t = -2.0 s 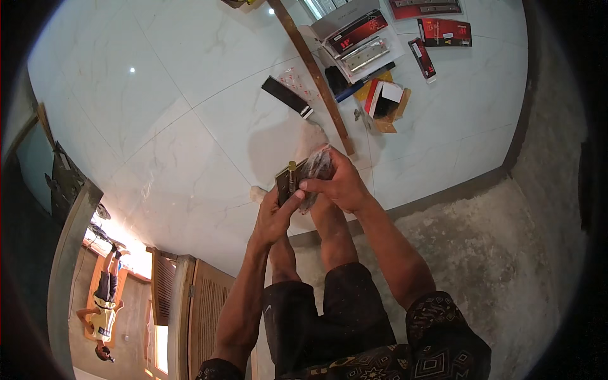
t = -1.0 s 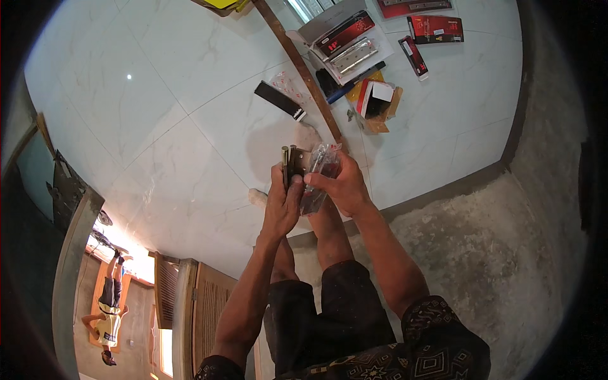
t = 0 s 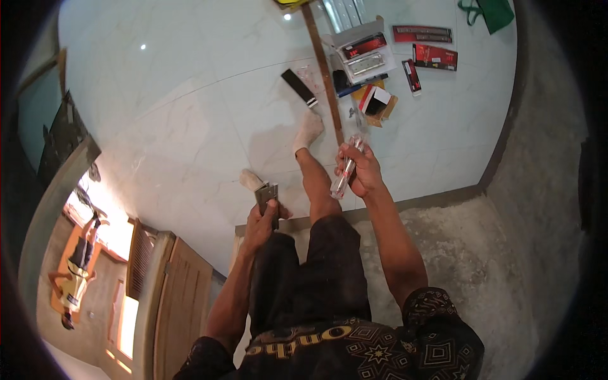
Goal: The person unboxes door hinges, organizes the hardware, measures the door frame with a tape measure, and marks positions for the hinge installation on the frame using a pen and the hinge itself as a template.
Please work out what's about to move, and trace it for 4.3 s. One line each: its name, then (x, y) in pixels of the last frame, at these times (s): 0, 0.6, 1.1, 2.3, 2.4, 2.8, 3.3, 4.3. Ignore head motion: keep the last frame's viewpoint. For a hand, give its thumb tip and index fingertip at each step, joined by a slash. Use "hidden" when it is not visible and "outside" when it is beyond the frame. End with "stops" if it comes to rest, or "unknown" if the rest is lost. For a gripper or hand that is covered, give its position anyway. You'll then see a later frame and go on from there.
metal door hinges: (267, 199) (180, 280) (126, 278) (141, 271) (147, 262) (193, 237) (203, 235) (128, 279)
plastic-wrapped hinge: (347, 168) (195, 288) (123, 284) (180, 291) (210, 262) (359, 92) (368, 66) hidden
left hand: (272, 198)/(281, 204) (193, 291)/(195, 284) (126, 281)/(130, 277) (156, 284)/(155, 270) (162, 277)/(162, 262) (209, 255)/(208, 244) (219, 249)/(219, 237) (129, 283)/(127, 275)
right hand: (345, 146)/(348, 144) (186, 256)/(195, 251) (116, 271)/(117, 260) (178, 270)/(188, 262) (217, 239)/(228, 227) (361, 83)/(373, 89) (332, 113)/(334, 111) (134, 300)/(113, 289)

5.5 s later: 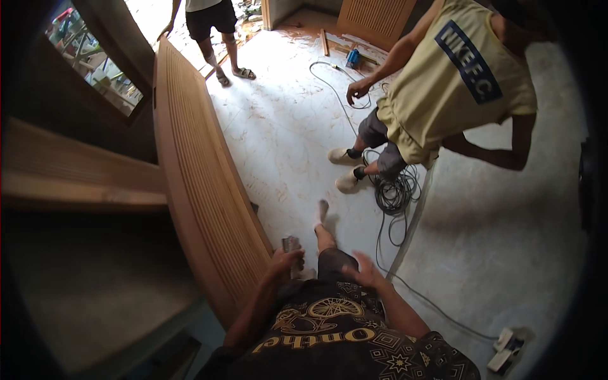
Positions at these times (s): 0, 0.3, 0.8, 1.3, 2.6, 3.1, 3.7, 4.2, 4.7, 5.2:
metal door hinges: (292, 249) (252, 203) (261, 93) (271, 35) (315, 48) (320, 48) stops
yellow tape measure with black case: hidden hidden (409, 68) (409, 68) (409, 68) (409, 68) (409, 68) (409, 68) (400, 67) (404, 54)
left hand: (302, 250)/(299, 251) (260, 204)/(258, 204) (247, 147)/(245, 149) (273, 40)/(268, 42) (315, 54)/(318, 49) (300, 44)/(299, 42) (379, 53)/(377, 54) (402, 72)/(405, 69) (395, 70)/(396, 69) (397, 57)/(398, 57)
right hand: (342, 273)/(349, 254) (341, 182)/(345, 180) (319, 96)/(324, 101) (339, 86)/(338, 91) (322, 36)/(320, 41) (342, 52)/(341, 56) (382, 59)/(384, 70) (384, 64)/(378, 68) (387, 36)/(383, 48) (372, 56)/(364, 66)

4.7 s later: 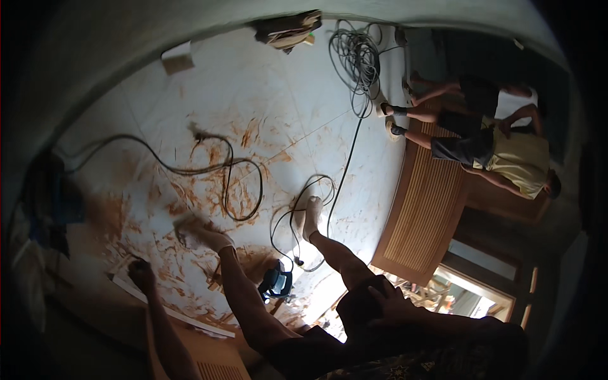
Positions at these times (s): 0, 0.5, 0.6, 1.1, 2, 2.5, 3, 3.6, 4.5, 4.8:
yellow tape measure with black case: (140, 269) (281, 303) (313, 302) (428, 232) (452, 146) (453, 155) (447, 159) (455, 148) (433, 223) (425, 263)
left hand: (142, 263)/(137, 265) (267, 290)/(259, 294) (294, 292)/(283, 294) (400, 233)/(389, 231) (430, 147)/(422, 136) (437, 156)/(432, 150) (432, 160)/(425, 156) (442, 146)/(433, 145) (420, 217)/(422, 217) (408, 257)/(411, 257)
right hand: (365, 319)/(368, 282) (370, 258)/(368, 239) (378, 265)/(371, 246) (396, 237)/(384, 235) (435, 188)/(428, 192) (423, 198)/(419, 192) (413, 194)/(406, 193) (440, 148)/(437, 148) (424, 124)/(419, 126) (430, 176)/(427, 168)

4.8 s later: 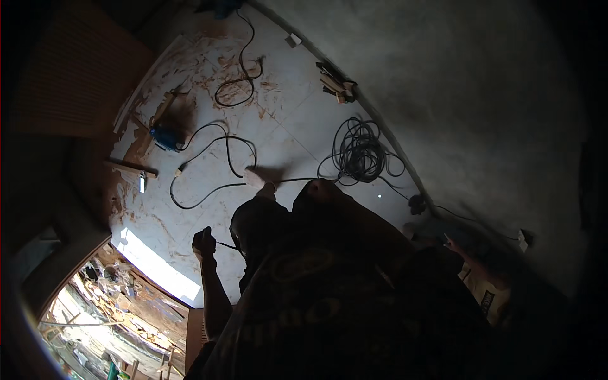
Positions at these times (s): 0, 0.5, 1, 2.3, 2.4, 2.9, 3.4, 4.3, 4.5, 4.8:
yellow tape measure with black case: (205, 237) (185, 228) (223, 224) (282, 244) (286, 245) (246, 288) (168, 302) (55, 327) hidden hidden
black pen with white end: hidden hidden hidden hidden hidden (243, 270) (139, 281) hidden hidden hidden
left hand: (208, 228)/(209, 237) (188, 216)/(188, 217) (227, 215)/(224, 221) (290, 240)/(284, 242) (298, 243)/(292, 244) (254, 284)/(246, 282) (171, 291)/(162, 291) (52, 309)/(51, 309) unknown
right hand: (308, 192)/(313, 192) (299, 196)/(301, 194) (334, 182)/(333, 185) (374, 161)/(377, 158) (358, 163)/(360, 162) (247, 284)/(253, 279) (150, 290)/(151, 285) unknown

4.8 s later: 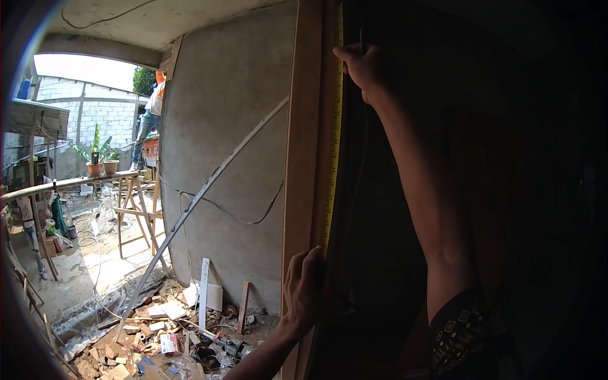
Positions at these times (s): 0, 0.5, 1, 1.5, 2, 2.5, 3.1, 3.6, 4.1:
yellow tape measure with black case: (318, 271) (321, 243) (329, 230) (325, 253) (321, 250) (322, 253) stops
black pen with white end: (362, 40) (362, 25) (360, 17) (361, 12) (382, 45) (348, 19) (345, 23) stops
left hand: (326, 269)/(317, 249) (331, 243)/(326, 214) (342, 209)/(336, 178) (346, 118)/(338, 80) (346, 113)/(339, 76) (347, 89)/(335, 55) (350, 92)/(336, 55) stops
right hand: (332, 49)/(340, 58) (333, 37)/(345, 46) (335, 39)/(348, 42) (337, 33)/(351, 37) (365, 17)/(361, 10) (345, 9)/(344, 14) (337, 21)/(348, 16) stops

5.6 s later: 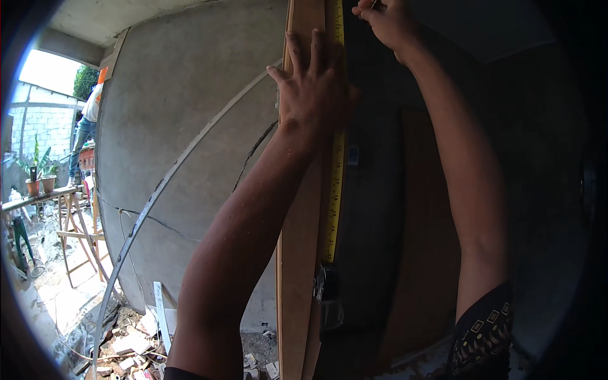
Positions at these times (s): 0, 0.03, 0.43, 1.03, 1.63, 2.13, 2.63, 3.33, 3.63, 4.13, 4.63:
yellow tape measure with black case: (327, 281) (326, 281) (328, 280) (328, 306) outside outside outside outside outside outside outside
black pen with white end: (373, 5) (373, 5) (355, 10) (393, 23) (483, 150) (486, 312) outside outside outside outside outside
left hand: (347, 88)/(336, 44) (347, 87)/(336, 44) (346, 88)/(336, 44) (368, 194)/(350, 126) outside/(393, 375) outside outside outside outside outside outside
right hand: (363, 5)/(364, 3) (365, 10)/(365, 8) (343, 24)/(362, 21) (368, 36)/(380, 48) (460, 171)/(465, 186) (473, 318)/(475, 323) outside outside outside outside outside

